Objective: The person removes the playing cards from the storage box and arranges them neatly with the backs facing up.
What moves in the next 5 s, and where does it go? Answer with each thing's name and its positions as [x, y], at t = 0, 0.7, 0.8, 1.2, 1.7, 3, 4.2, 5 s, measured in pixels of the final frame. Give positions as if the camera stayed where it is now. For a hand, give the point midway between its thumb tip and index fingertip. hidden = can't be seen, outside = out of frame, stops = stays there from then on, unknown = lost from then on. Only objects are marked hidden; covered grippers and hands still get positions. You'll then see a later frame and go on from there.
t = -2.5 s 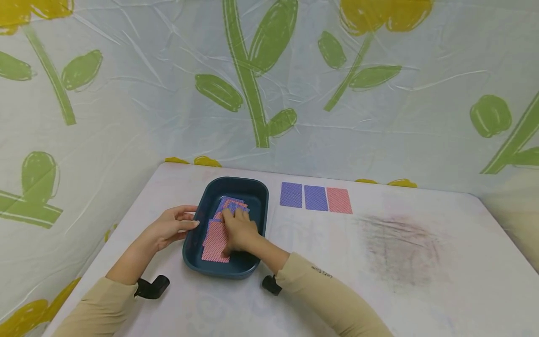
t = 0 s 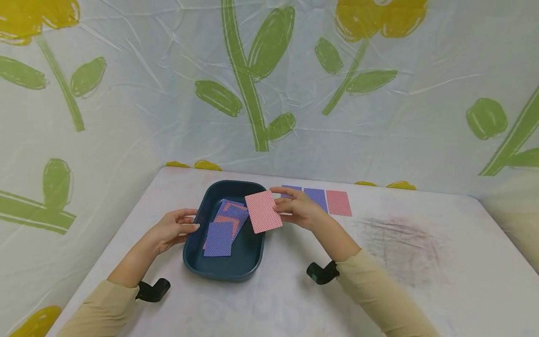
red-backed playing card: [264, 212] [313, 203] [319, 202] [341, 204] [353, 205] [361, 204] stops
right hand: [281, 198] [330, 192] [336, 192] [356, 194] [368, 196] [381, 199] [356, 183] [287, 186]

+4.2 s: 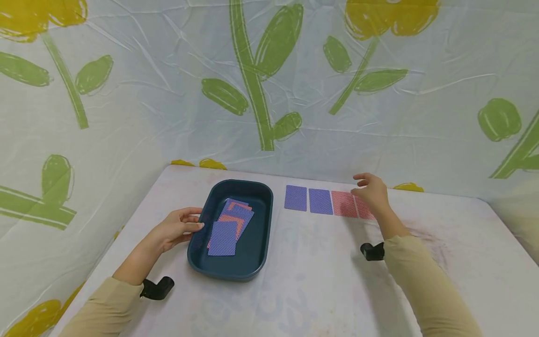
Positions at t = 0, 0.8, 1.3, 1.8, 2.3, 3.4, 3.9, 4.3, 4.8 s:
blue-backed playing card: [222, 238] [222, 238] [222, 238] [222, 238] [220, 238] [221, 236] [236, 222] [265, 209] [292, 215]
right hand: [362, 184] [292, 186] [254, 205] [233, 234] [231, 239] [237, 227] [254, 213] [284, 202] [311, 209]

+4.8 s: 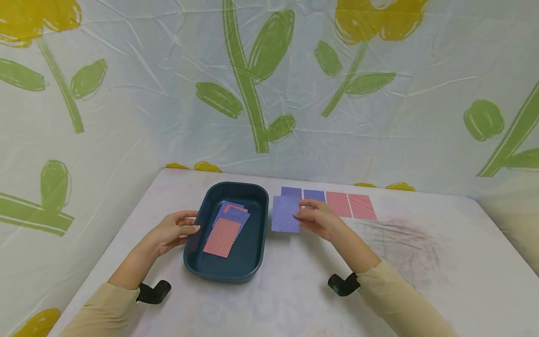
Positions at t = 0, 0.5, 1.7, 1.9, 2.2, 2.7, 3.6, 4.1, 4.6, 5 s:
blue-backed playing card: [286, 214] [292, 228] [290, 227] stops
red-backed playing card: [221, 238] [221, 238] [221, 238] [221, 238] [221, 238] [221, 238] [221, 238] [219, 237] [220, 233] [219, 218]
right hand: [305, 209] [310, 224] [308, 221] [306, 221] [305, 218] [278, 198] [230, 207] [234, 228] [236, 228] [234, 210]

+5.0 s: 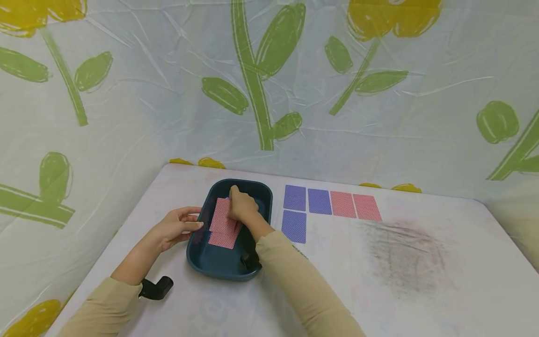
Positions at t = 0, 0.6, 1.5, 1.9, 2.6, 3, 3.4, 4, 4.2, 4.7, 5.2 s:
red-backed playing card: [223, 216] [224, 217] [245, 211] [265, 215] [304, 226] [319, 230] [324, 230] stops
right hand: [238, 208] [238, 205] [260, 196] [281, 200] [317, 212] [332, 215] [337, 216] [337, 221] [336, 221] stops

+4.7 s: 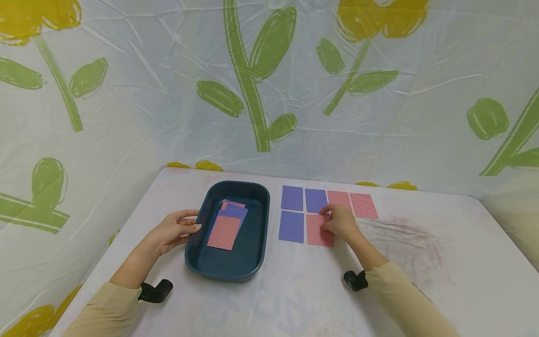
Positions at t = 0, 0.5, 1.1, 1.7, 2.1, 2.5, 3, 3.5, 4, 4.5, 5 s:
right hand: [330, 220] [329, 218] [307, 197] [272, 190] [248, 197] [234, 204] [229, 209] [237, 227] [235, 221] [238, 213] [239, 214]

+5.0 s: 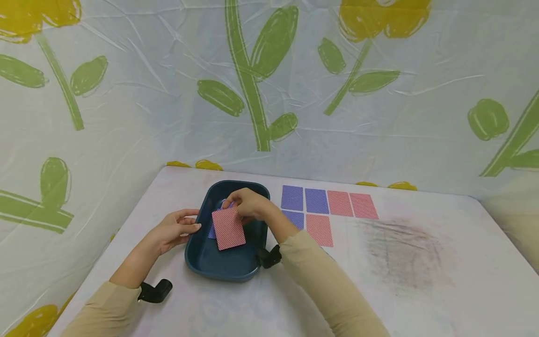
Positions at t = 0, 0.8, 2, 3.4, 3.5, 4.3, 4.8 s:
red-backed playing card: [228, 228] [235, 214] [283, 217] [338, 229] [341, 231] [347, 233] [347, 233]
right hand: [239, 214] [251, 199] [298, 201] [352, 215] [354, 216] [360, 222] [357, 222]

